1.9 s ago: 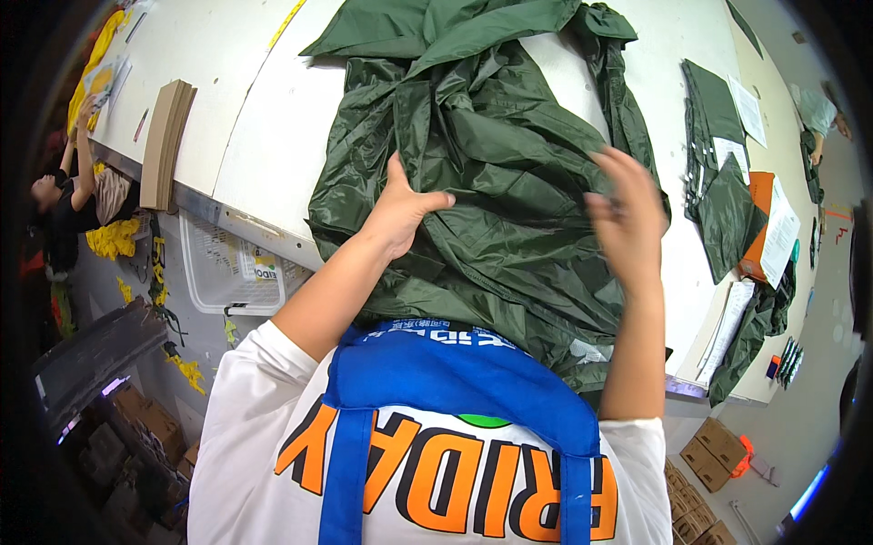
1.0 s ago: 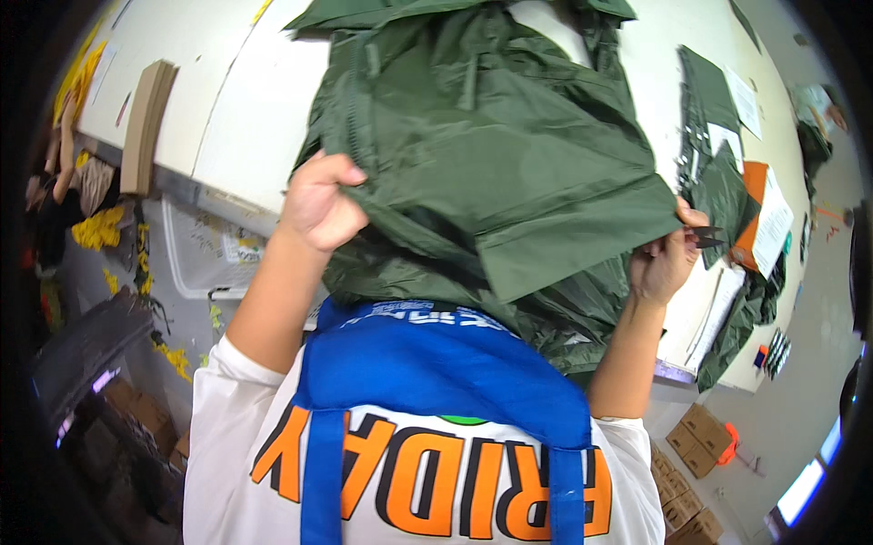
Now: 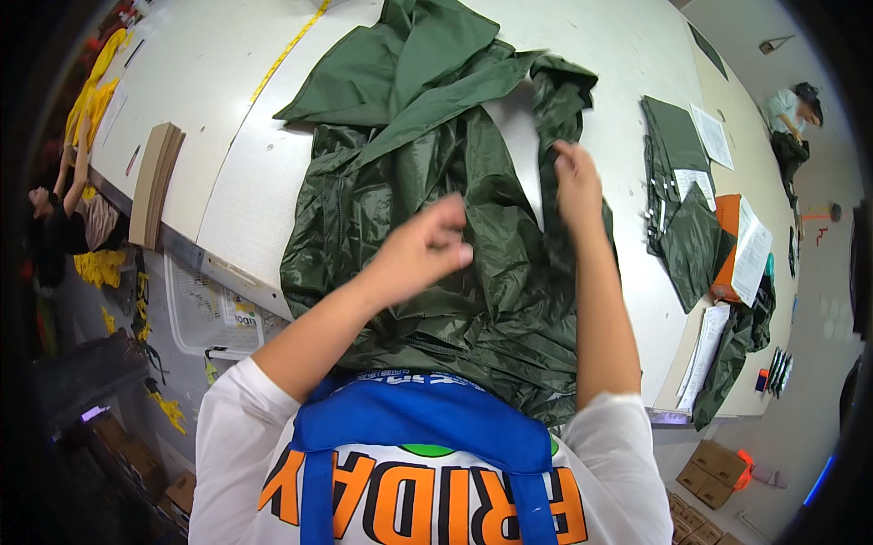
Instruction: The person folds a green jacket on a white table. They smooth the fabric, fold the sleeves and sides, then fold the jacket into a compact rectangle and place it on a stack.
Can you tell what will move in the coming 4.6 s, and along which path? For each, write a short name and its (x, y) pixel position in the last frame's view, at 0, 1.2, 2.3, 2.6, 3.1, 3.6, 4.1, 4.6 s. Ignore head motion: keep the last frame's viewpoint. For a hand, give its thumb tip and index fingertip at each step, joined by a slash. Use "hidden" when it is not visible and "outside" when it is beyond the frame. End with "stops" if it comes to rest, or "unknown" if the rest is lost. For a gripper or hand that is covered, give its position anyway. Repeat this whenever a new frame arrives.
green rain jacket: (443, 204) (399, 265) (402, 273) (401, 277) (399, 277) (417, 245) (408, 255) (440, 243)
small metal thread snips: hidden (518, 269) (503, 276) (494, 277) (497, 283) (553, 252) (597, 226) (567, 184)
left hand: (470, 267)/(459, 212) (433, 290)/(444, 285) (446, 276)/(453, 247) (452, 282)/(457, 258) (449, 286)/(453, 257) (429, 291)/(470, 237) (479, 384)/(494, 367) (393, 237)/(389, 201)
right hand: (561, 169)/(557, 156) (494, 262)/(497, 244) (496, 295)/(519, 270) (481, 294)/(508, 271) (483, 299)/(510, 275) (570, 236)/(538, 224) (541, 250)/(559, 255) (710, 223)/(694, 213)

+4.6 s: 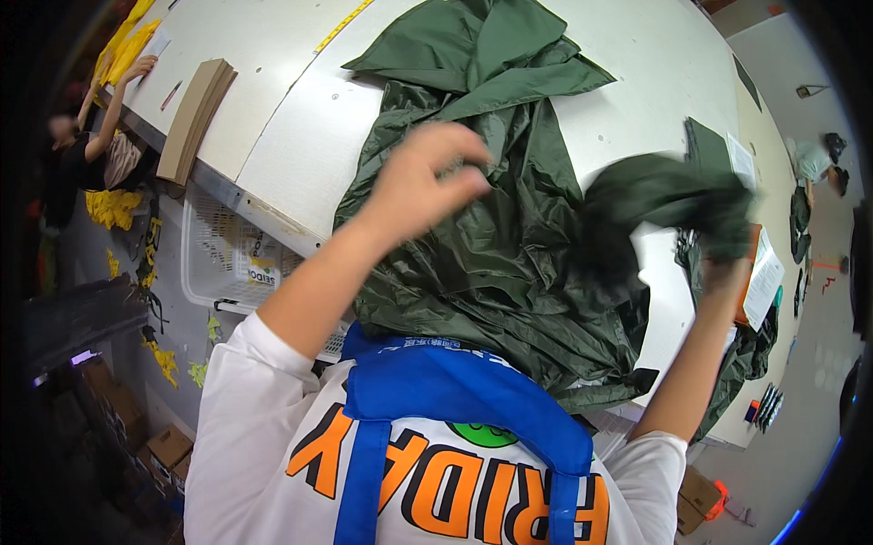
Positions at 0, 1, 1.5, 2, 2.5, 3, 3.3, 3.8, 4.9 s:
green rain jacket: (491, 218) (486, 202) (473, 193) (495, 181) (516, 172) (475, 169) (474, 188) (459, 200) (461, 218)
small metal thread snips: (638, 178) (588, 92) (532, 153) (492, 178) (452, 205) (412, 233) (391, 295) (415, 295) (518, 188)
left hand: (473, 198)/(476, 164) (424, 122)/(426, 122) (420, 159)/(419, 148) (456, 147)/(435, 105) (436, 120)/(456, 115) (371, 155)/(352, 127) (393, 177)/(368, 160) (352, 182)/(356, 161) (399, 233)/(398, 178)
right hand: (738, 237)/(725, 226) (535, 103)/(532, 87) (489, 157)/(489, 130) (681, 149)/(676, 144) (753, 194)/(748, 179) (430, 233)/(429, 223) (413, 285)/(418, 281) (430, 296)/(417, 284) (467, 211)/(458, 199)

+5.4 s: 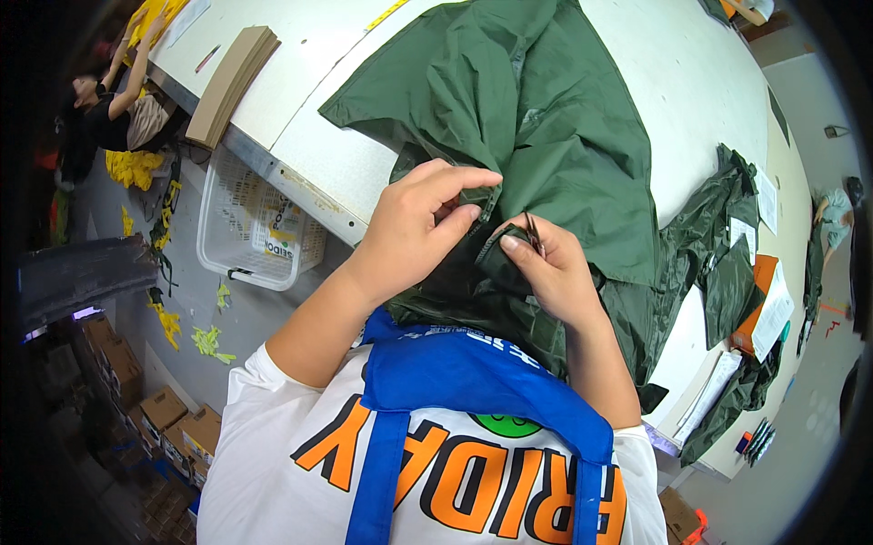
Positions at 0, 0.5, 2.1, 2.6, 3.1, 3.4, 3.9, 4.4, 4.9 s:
green rain jacket: (525, 211) (533, 218) (565, 231) (552, 237) (561, 244) (555, 237) (593, 261) (584, 255) (538, 224)
small metal thread snips: (533, 234) (539, 235) (699, 322) (671, 333) (626, 349) (591, 360) (584, 175) (649, 396) (617, 331)
left hand: (475, 214)/(486, 192) (482, 209)/(490, 205) outside outside outside/(485, 12) (500, 74)/(524, 54) (572, 42)/(562, 52) outside (556, 292)/(574, 272)
right hand: (502, 244)/(502, 245) (508, 241)/(524, 257) (644, 313)/(657, 312) (552, 320)/(575, 315) (562, 456)/(562, 458) (577, 344)/(580, 328) (563, 186)/(565, 194) (641, 398)/(634, 408) (613, 339)/(619, 337)

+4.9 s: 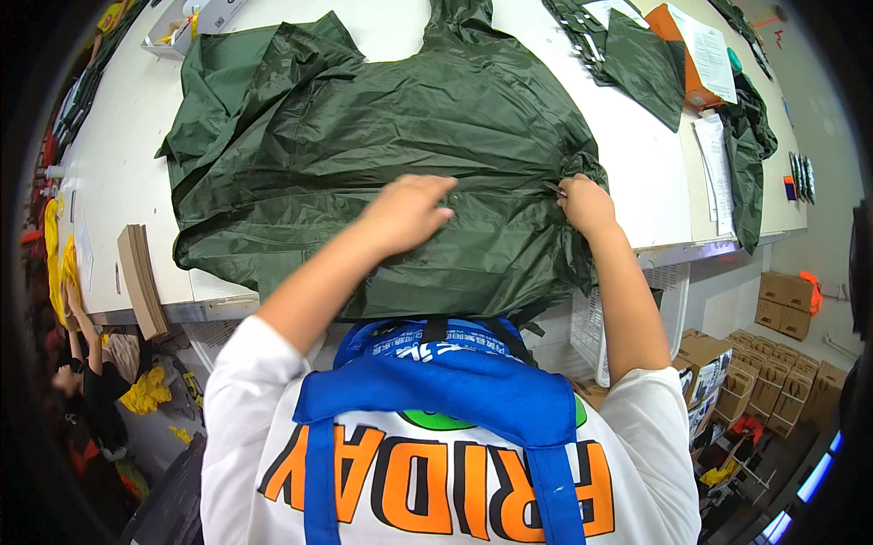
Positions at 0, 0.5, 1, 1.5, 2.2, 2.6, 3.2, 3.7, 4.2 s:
green rain jacket: (402, 170) (428, 168) (416, 166) (431, 168) (422, 170) (407, 174) (389, 172) (372, 172) (355, 172)
small metal thread snips: (558, 191) (572, 203) (539, 201) (502, 200) (390, 227) (402, 214) (393, 203) (335, 259) (356, 211)
left hand: (445, 213)/(449, 181) (449, 214)/(449, 208) (370, 224)/(363, 213) (389, 226)/(382, 220) (313, 282)/(310, 261) (318, 298)/(303, 284) (317, 264)/(312, 253) (300, 207)/(297, 203) (305, 233)/(295, 220)
right hand: (561, 201)/(566, 194) (563, 217)/(573, 211) (638, 203)/(644, 194) (499, 211)/(499, 198) (402, 223)/(395, 220) (402, 227)/(405, 213) (385, 215)/(384, 200) (339, 254)/(318, 248) (334, 226)/(341, 215)

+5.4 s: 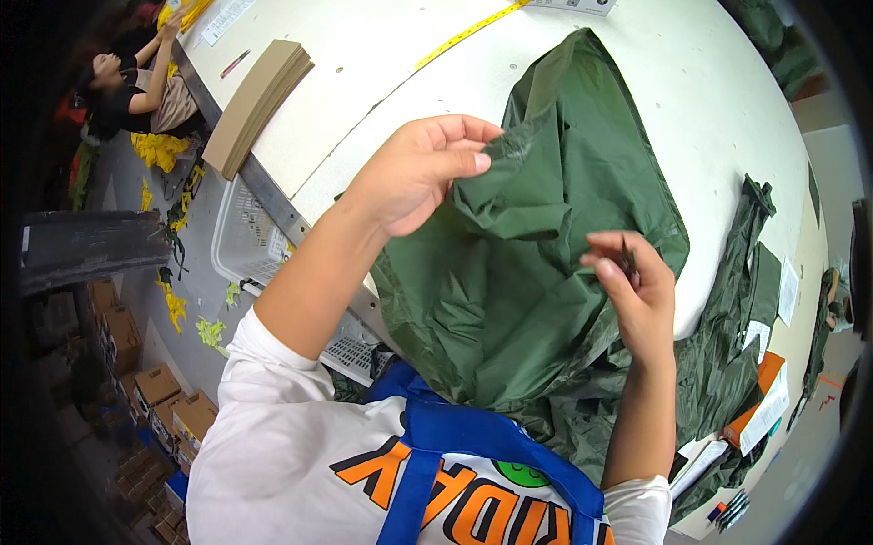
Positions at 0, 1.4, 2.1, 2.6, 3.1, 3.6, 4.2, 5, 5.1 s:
green rain jacket: (546, 293) (561, 332) (562, 311) (551, 317) (582, 319) (584, 283) (585, 305) (621, 456) (631, 495)
small metal thread snips: (629, 262) (727, 284) (781, 288) hidden hidden hidden hidden hidden hidden
left hand: (486, 159)/(502, 140) (648, 215)/(636, 239) (553, 36)/(560, 36) (361, 274)/(355, 235) outside/(429, 1) (433, 188)/(407, 155) (378, 82)/(390, 92) unknown
right hand: (596, 262)/(592, 240) (699, 307)/(702, 286) (749, 306)/(744, 277) (613, 481)/(614, 476) (724, 499)/(726, 488) (633, 459)/(638, 445) (712, 523)/(722, 516) unknown

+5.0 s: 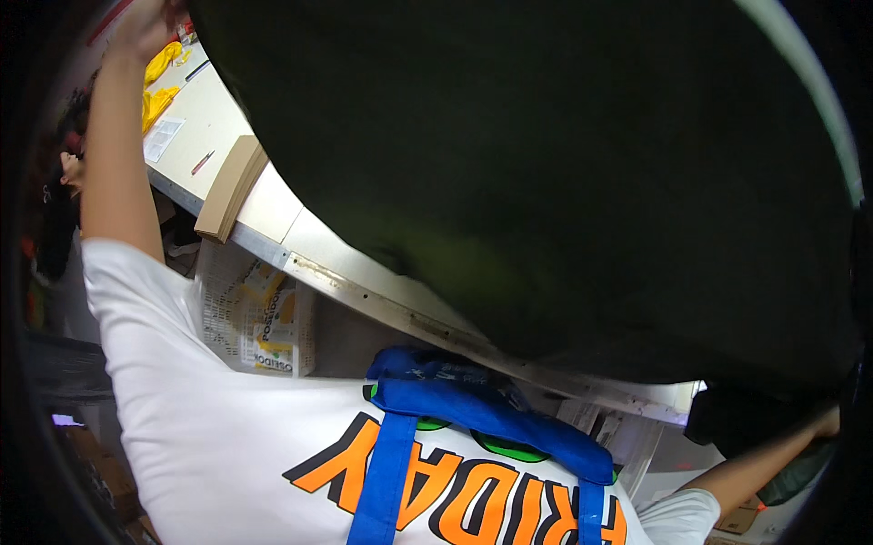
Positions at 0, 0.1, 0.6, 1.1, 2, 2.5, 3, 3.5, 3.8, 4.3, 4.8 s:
green rain jacket: (532, 191) (545, 188) (571, 189) (511, 252) (502, 261) (520, 268) (540, 292) (553, 308) (550, 312) (537, 295) (533, 293)
small metal thread snips: hidden hidden hidden hidden hidden hidden hidden (633, 479) (612, 492) (649, 419) (670, 356)

